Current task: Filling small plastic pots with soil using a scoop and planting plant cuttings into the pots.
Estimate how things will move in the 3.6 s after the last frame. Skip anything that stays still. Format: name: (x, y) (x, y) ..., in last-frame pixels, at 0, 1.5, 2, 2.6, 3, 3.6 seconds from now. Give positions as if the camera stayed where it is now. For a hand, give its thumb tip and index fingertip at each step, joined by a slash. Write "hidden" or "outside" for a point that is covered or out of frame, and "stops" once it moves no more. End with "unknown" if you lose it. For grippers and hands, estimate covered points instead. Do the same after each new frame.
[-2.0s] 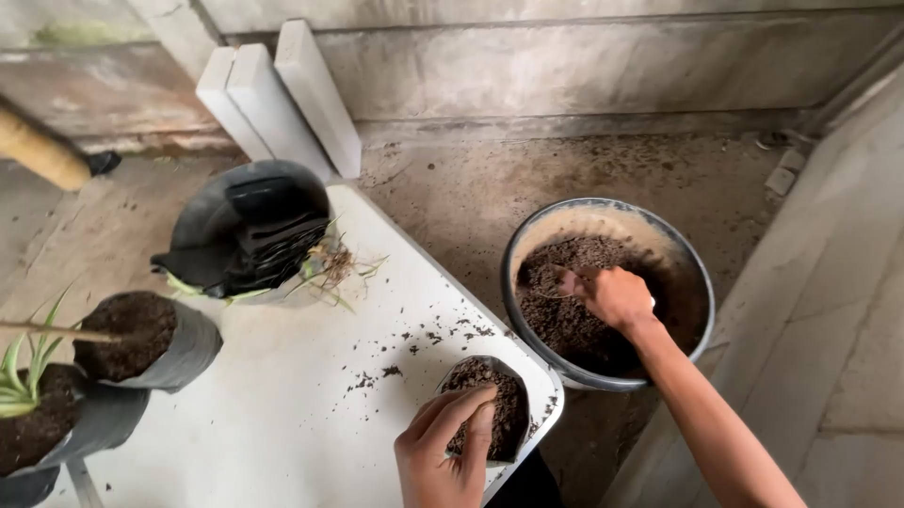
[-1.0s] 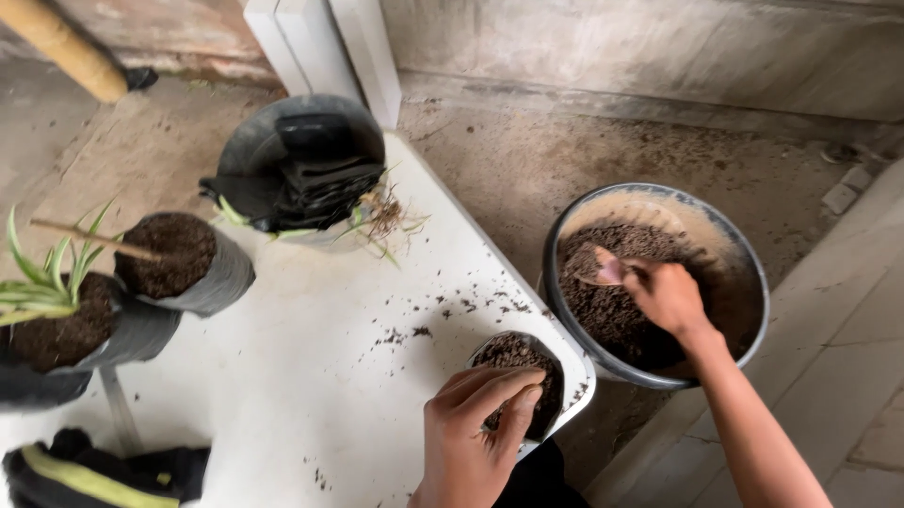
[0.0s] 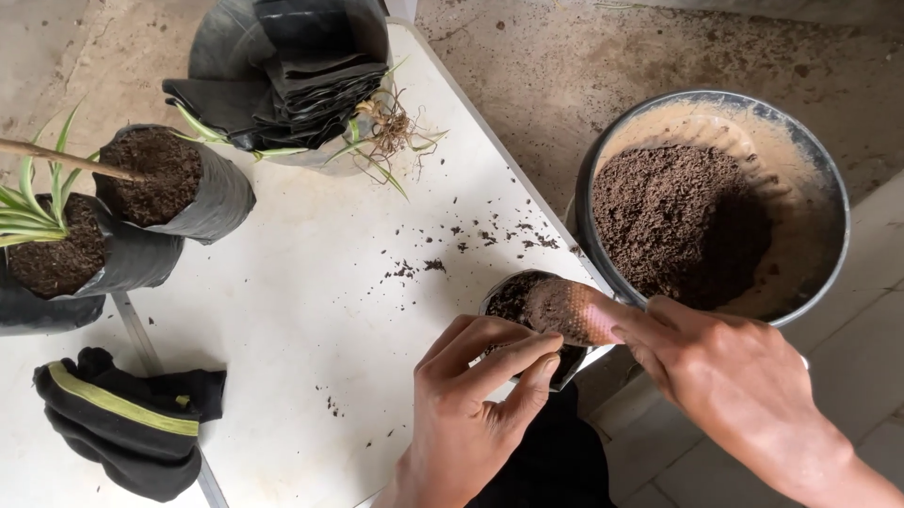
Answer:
small pink scoop: (588, 315) (560, 305) (554, 305) (596, 334) (601, 365) (592, 329)
right hand: (640, 343)/(592, 292) (581, 327)/(561, 310) (593, 316)/(552, 315) (668, 359)/(620, 333) (692, 387)/(603, 344) outside/(615, 320)

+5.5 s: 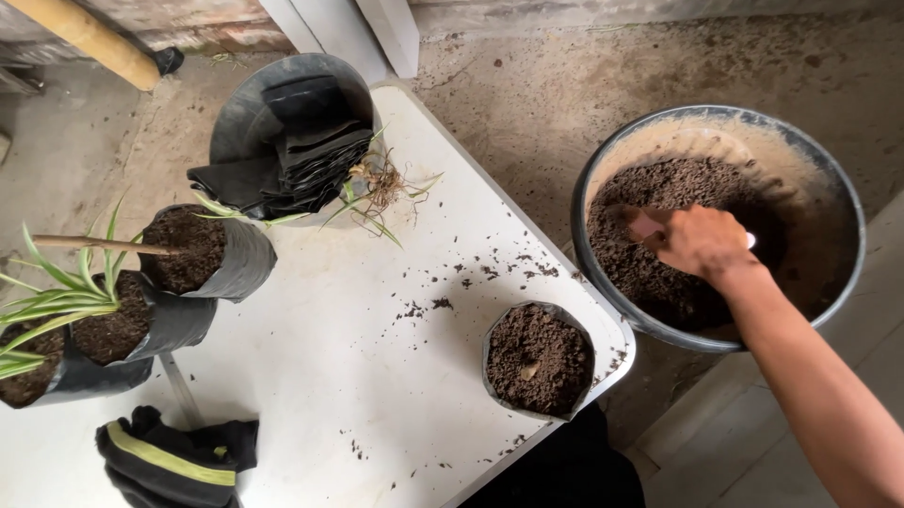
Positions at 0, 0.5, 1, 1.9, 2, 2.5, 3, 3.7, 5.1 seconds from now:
small pink scoop: (646, 227) (661, 203) (638, 229) (657, 236) (642, 255) (543, 319) (560, 329) (556, 339) (580, 350)
right hand: (658, 237)/(675, 243) (667, 209)/(686, 235) (650, 238)/(665, 240) (697, 250)/(670, 219) (686, 271)/(658, 238) (603, 328)/(547, 308) (595, 349)/(574, 327) (616, 343)/(571, 338) (685, 400)/(576, 339)

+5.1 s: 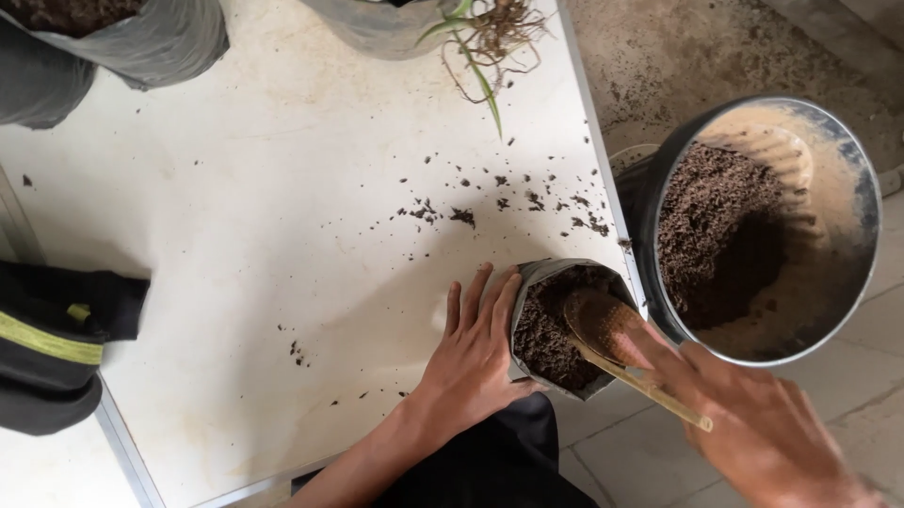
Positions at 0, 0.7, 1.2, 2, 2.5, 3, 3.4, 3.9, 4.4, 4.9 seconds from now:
small pink scoop: (619, 332) (629, 327) (630, 412) (571, 355) (617, 397) (704, 365) (654, 297) (685, 282) (777, 186) (720, 193)
left hand: (554, 392)/(515, 280) (556, 391)/(521, 287) (565, 396)/(519, 293) (590, 389)/(519, 308) (583, 391)/(530, 298) (585, 384)/(531, 294) (588, 386)/(530, 292) (585, 400)/(531, 290) (693, 242)/(685, 176) (666, 239)/(693, 158)
right hand: (714, 417)/(628, 323) (720, 388)/(642, 317) outside/(637, 389) (648, 422)/(587, 347) (712, 434)/(632, 391) (773, 394)/(699, 378) (699, 337)/(686, 290) (731, 312)/(706, 282) (782, 231)/(786, 207) (726, 237)/(726, 207)

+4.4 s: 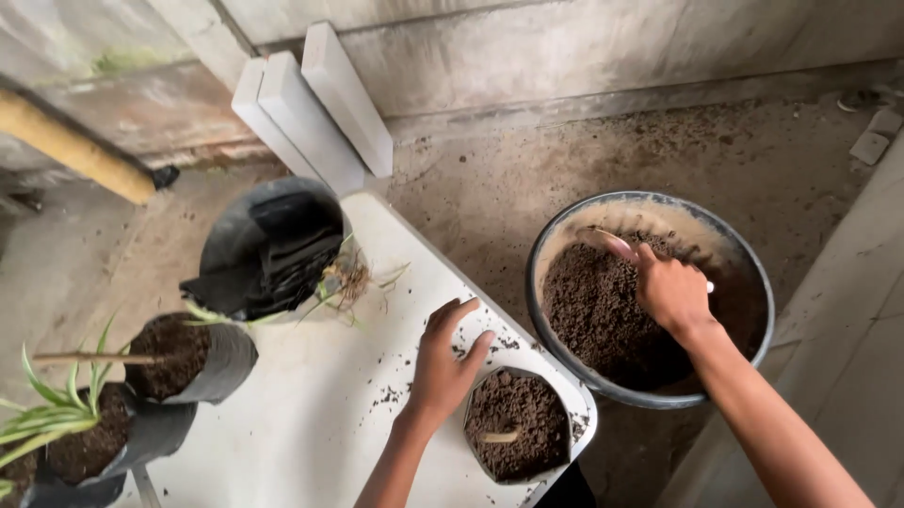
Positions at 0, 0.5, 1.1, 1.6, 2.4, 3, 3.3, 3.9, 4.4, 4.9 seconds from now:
small pink scoop: (619, 248) (603, 269) (615, 255) (604, 268) (627, 255) (606, 299) (624, 256) (600, 281) (596, 273) (574, 309)
left hand: (493, 336)/(477, 300) (542, 330)/(528, 272) (532, 333)/(527, 283) (535, 330)/(527, 297) (535, 330)/(522, 298) (530, 324)/(525, 301) (524, 319)/(525, 298) (527, 322)/(524, 299) (529, 325)/(514, 278) (460, 466)/(451, 399)
right hand: (646, 273)/(641, 256) (630, 296)/(620, 274) (630, 282)/(629, 280) (635, 294)/(635, 298) (644, 275)/(640, 267) (620, 309)/(620, 298) (636, 277)/(632, 274) (620, 291)/(623, 292) (612, 278)/(612, 278) (587, 319)/(592, 301)

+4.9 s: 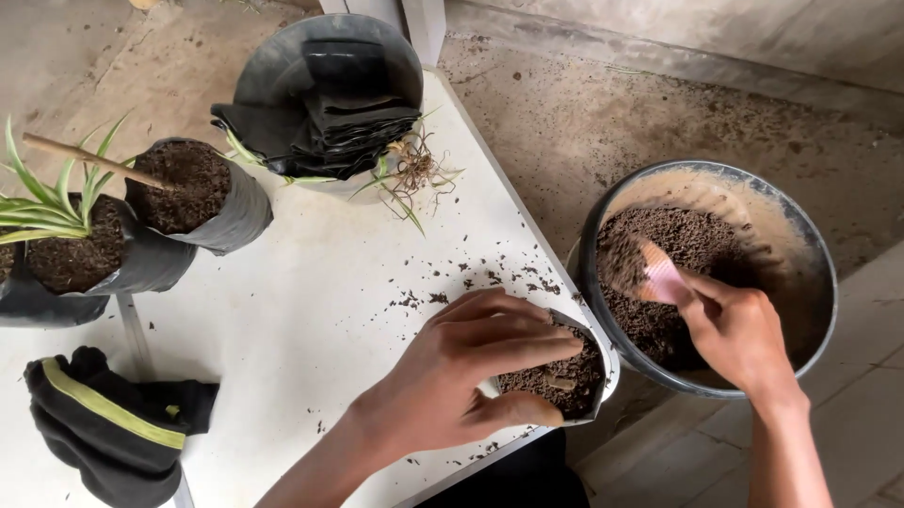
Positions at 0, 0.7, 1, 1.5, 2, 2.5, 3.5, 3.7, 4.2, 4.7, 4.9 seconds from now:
small pink scoop: (658, 275) (622, 349) (613, 359) (587, 344) (585, 344) (583, 345) (582, 349) (600, 347) (598, 341) (584, 337) (572, 337)
left hand: (560, 415)/(573, 342) (575, 450)/(571, 393) (575, 416)/(572, 398) (578, 435)/(574, 396) (591, 432)/(596, 401) (600, 442)/(606, 407) (585, 434)/(584, 405) (575, 434)/(578, 405) (574, 430)/(582, 400) (566, 427)/(576, 399) (566, 424)/(573, 396)
right hand: (676, 291)/(677, 272) (667, 396)/(655, 344) (643, 393)/(633, 346) (619, 364)/(605, 326) (601, 359)/(598, 324) (604, 371)/(592, 333) (614, 373)/(602, 327) (641, 384)/(609, 327) (640, 374)/(595, 317) (622, 366)/(594, 320) (600, 363)/(573, 320)

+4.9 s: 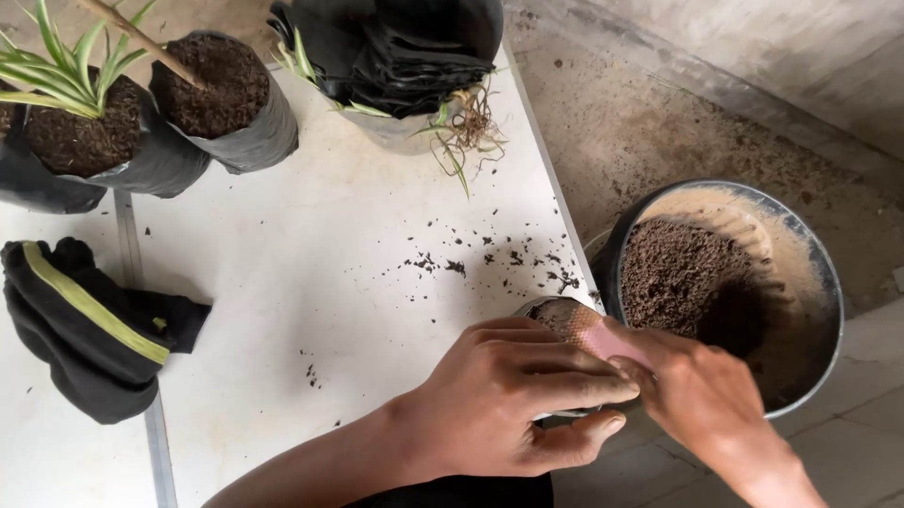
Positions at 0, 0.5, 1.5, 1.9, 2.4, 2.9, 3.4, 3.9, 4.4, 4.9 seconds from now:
small pink scoop: (595, 334) (615, 343) (714, 265) (702, 251) (660, 267) (658, 268) (661, 259) (675, 293) (622, 369) (641, 411)
left hand: (619, 419)/(633, 393) (621, 414)/(635, 390) (611, 417)/(645, 391) (607, 293)/(634, 269) (620, 292)/(624, 244) (607, 288)/(607, 255) (616, 284)/(620, 242) (625, 357)/(642, 320) (616, 363)/(637, 345) (600, 356)/(632, 349)
right hand: (619, 365)/(600, 318) (639, 375)/(634, 331) (728, 307)/(738, 261) (703, 273)/(710, 256) (676, 285)/(667, 268) (683, 286)/(670, 264) (685, 280)/(671, 259) (692, 311)/(694, 278) (683, 411)/(638, 356) (652, 438)/(643, 396)

